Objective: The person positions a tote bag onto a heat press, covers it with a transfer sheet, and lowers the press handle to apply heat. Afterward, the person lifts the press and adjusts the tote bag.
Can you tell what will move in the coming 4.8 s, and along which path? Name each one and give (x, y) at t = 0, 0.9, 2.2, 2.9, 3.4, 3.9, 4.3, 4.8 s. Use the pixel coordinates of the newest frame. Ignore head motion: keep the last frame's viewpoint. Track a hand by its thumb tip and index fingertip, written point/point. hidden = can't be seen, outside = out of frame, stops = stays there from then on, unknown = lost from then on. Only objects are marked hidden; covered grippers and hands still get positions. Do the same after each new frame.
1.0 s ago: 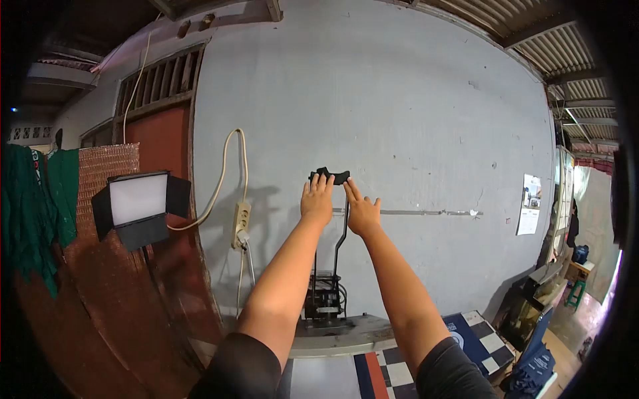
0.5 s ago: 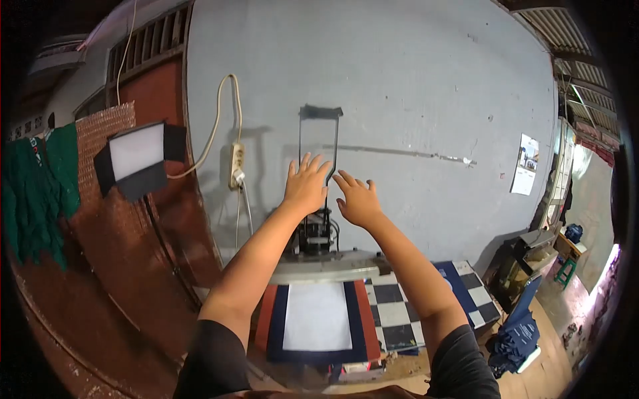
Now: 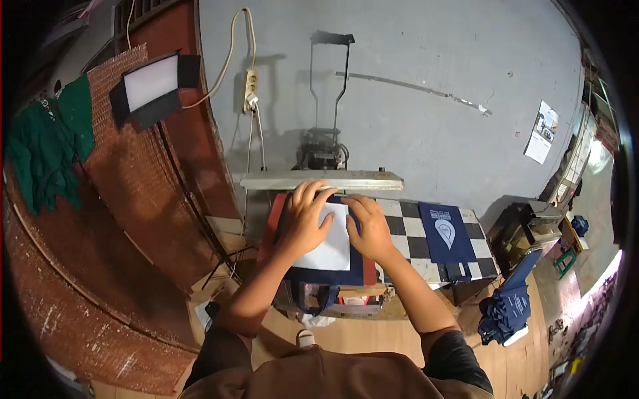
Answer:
white transfer sheet: (327, 239) (327, 239) (378, 238) (390, 247) (385, 242) stops
left hand: (330, 215)/(334, 190) (290, 259)/(282, 246) (363, 259)/(362, 244) (399, 270)/(395, 260) (393, 267)/(386, 252) (395, 263)/(388, 248) (406, 246)/(402, 228) (343, 255)/(335, 240)
right hand: (350, 218)/(346, 201) (351, 264)/(355, 255) (401, 256)/(402, 245) (413, 266)/(412, 256) (408, 267)/(407, 255) (408, 262)/(409, 250) (404, 252)/(406, 240) (367, 259)/(371, 244)

